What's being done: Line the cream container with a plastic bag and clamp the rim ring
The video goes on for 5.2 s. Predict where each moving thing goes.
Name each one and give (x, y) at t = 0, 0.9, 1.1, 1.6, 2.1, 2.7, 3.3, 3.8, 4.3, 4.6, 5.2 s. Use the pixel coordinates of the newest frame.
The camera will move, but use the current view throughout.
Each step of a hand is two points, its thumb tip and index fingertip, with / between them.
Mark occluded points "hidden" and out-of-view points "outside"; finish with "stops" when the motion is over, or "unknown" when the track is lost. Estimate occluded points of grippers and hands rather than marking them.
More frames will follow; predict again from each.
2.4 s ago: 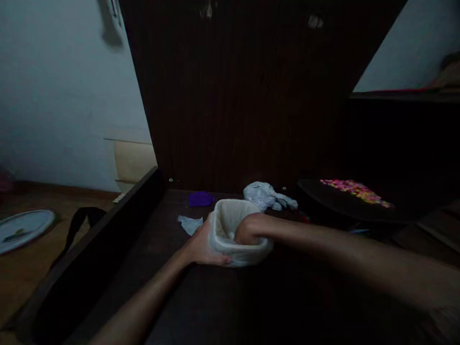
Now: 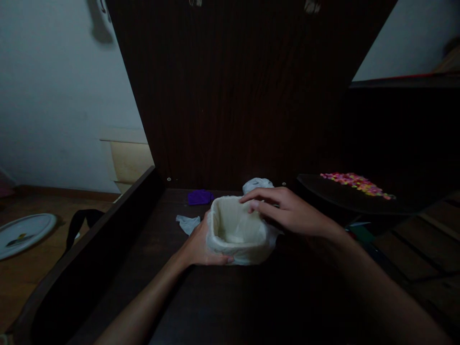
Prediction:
cream square container: (241, 231) (238, 236) (237, 236) (237, 236) (229, 228) (230, 230) stops
white plastic liner bag: (240, 227) (238, 232) (237, 231) (237, 231) (229, 224) (230, 226) stops
brown rim ring: hidden (290, 239) (290, 239) (290, 239) (290, 238) (296, 222) (234, 218) (233, 220) (234, 218) (235, 213) (235, 214)

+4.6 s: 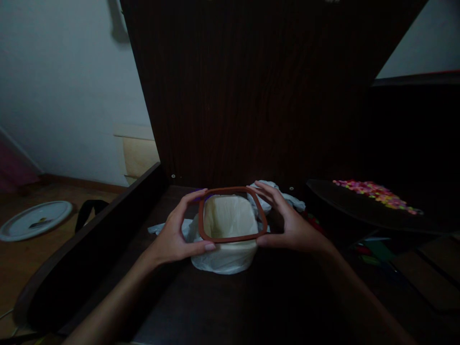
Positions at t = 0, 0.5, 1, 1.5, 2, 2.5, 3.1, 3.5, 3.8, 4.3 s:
left hand: (215, 246)/(207, 194) (208, 246)/(203, 195) (200, 209)/(204, 196) (205, 204)/(211, 191) (222, 251)/(217, 194) (221, 249)/(220, 199) (222, 252)/(219, 199) (220, 252)/(218, 199) (215, 240)/(215, 199) (218, 242)/(216, 200)
right hand: (255, 243)/(255, 184) (267, 233)/(254, 194) (271, 214)/(264, 209) (255, 237)/(253, 237) (248, 240)/(247, 240) (256, 229)/(254, 211) (247, 243)/(244, 195) (246, 243)/(242, 197) stops

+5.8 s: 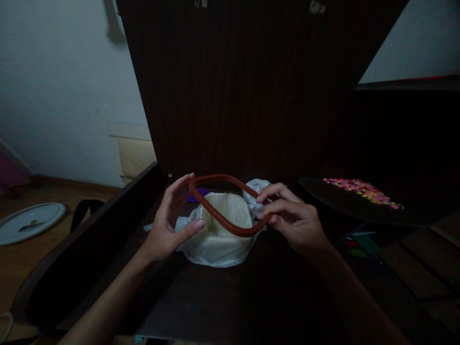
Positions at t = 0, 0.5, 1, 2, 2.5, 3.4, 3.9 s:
brown rim ring: (230, 204) (231, 210) (219, 207) (226, 215) stops
left hand: (205, 221)/(189, 177) (210, 232)/(220, 221) (226, 236)/(239, 228) (248, 244)/(248, 228) (211, 231)/(212, 192) (213, 241)/(211, 194) (215, 239)/(211, 194)
right hand: (264, 217)/(258, 220) (262, 202)/(255, 203) (257, 197)/(251, 189) (245, 205)/(242, 194) (245, 235)/(241, 193) (246, 238)/(239, 194) (246, 239)/(239, 195)

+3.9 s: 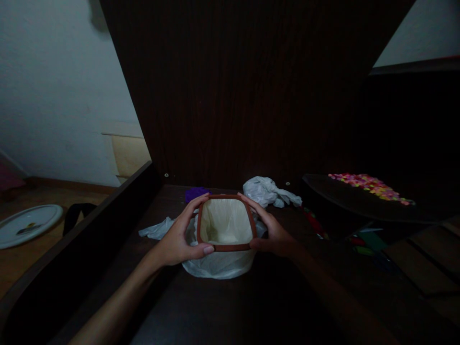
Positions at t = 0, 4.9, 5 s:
brown rim ring: (226, 222) (224, 233) (224, 235)
left hand: (214, 247)/(209, 196) (219, 286)/(223, 223) (218, 289)/(224, 228)

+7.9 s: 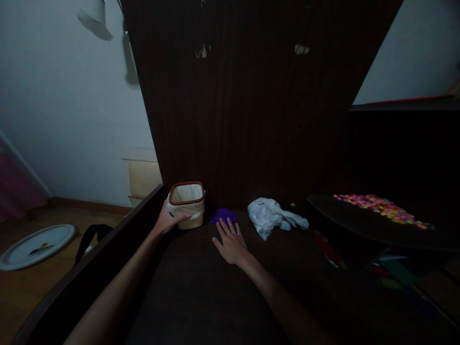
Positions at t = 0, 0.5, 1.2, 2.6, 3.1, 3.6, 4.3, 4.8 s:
left hand: (191, 214)/(181, 195) (177, 214)/(158, 193) (229, 271)/(231, 249) (224, 276)/(232, 251) stops
right hand: (213, 238)/(217, 224) (226, 246)/(227, 227) (242, 270)/(239, 248) (246, 277)/(239, 254) stops

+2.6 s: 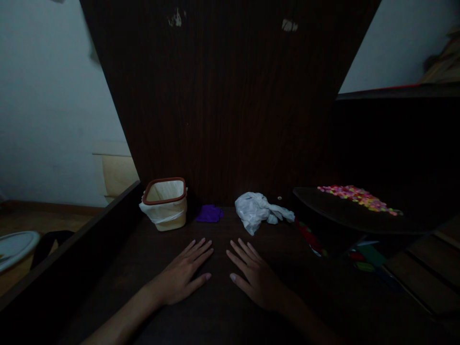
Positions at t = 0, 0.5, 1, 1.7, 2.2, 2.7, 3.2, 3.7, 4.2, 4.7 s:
cream square container: (166, 203) (166, 203) (166, 203) (166, 203) (166, 203) (166, 203) (166, 203) (166, 203) (168, 205) (178, 212)
white plastic liner bag: (165, 197) (165, 197) (165, 197) (165, 197) (165, 197) (165, 197) (165, 197) (165, 197) (168, 194) (177, 201)
brown rim ring: (165, 191) (165, 191) (165, 191) (165, 191) (165, 191) (165, 191) (165, 191) (165, 191) (166, 191) (174, 197)

